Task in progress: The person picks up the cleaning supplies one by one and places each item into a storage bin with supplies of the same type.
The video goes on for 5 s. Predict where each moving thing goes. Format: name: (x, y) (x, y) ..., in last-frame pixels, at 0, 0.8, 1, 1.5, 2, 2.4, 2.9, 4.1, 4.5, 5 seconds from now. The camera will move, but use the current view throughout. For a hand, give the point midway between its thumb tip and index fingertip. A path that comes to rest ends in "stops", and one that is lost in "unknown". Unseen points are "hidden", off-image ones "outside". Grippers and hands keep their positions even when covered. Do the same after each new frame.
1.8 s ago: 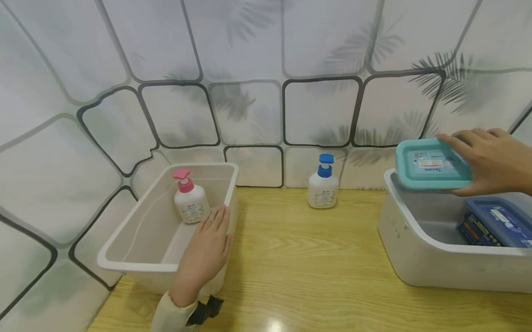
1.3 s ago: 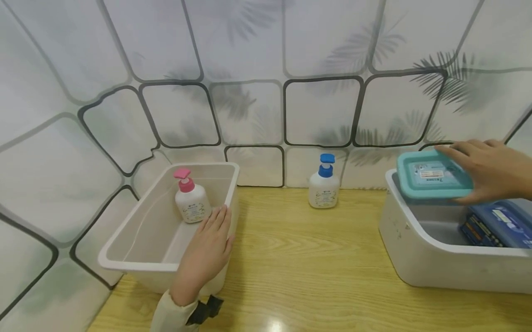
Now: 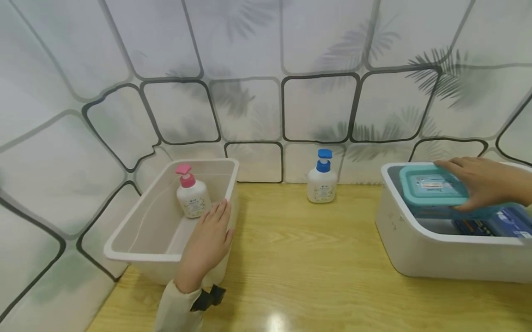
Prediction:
teal-lidded plastic box: (438, 188) (439, 189) (438, 191) (433, 198) (431, 208) (433, 209) (435, 215) (434, 214) (434, 215) (433, 209)
right hand: (439, 187) (434, 184) (433, 186) (426, 193) (426, 203) (426, 208) (424, 217) (423, 219) (423, 218) (429, 213)

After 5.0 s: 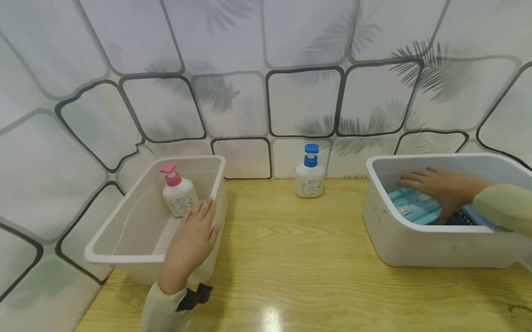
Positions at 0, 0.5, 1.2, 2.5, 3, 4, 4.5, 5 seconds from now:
right hand: (413, 205) (417, 189) (415, 178) (395, 171) (383, 183) (365, 192) (363, 205) (365, 203)

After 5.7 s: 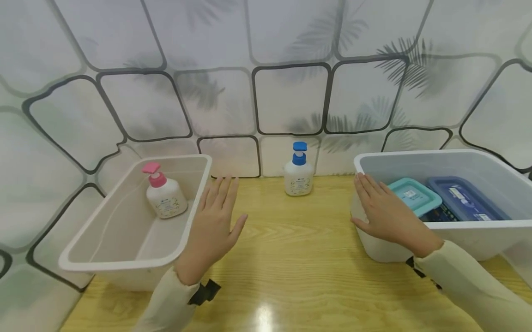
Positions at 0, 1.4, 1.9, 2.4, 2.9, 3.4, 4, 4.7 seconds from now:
left hand: (241, 197) (263, 174) (267, 165) (271, 164) (275, 163) (278, 159) (285, 159) (290, 162)

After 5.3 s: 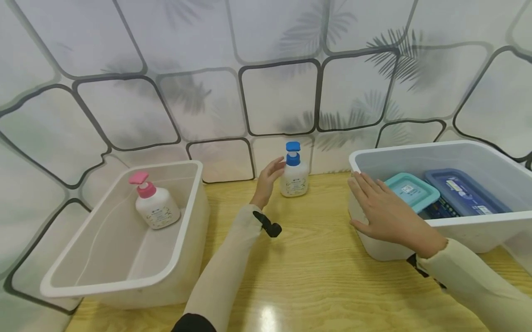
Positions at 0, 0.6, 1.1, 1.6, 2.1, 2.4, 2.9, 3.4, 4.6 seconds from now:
left hand: (283, 162) (283, 161) (284, 159) (285, 158) (287, 158) (289, 157) (292, 156) (295, 155) (296, 161)

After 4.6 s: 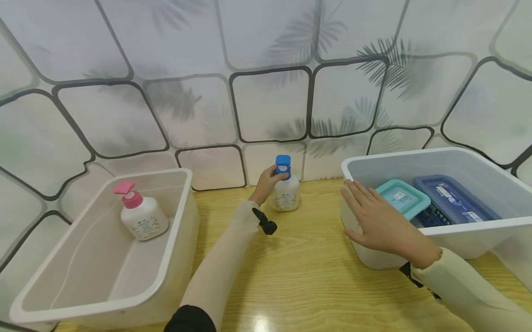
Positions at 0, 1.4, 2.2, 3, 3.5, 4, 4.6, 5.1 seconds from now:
left hand: (288, 168) (298, 164) (300, 164) (297, 158) (298, 165) (299, 165) (297, 159) (295, 161)

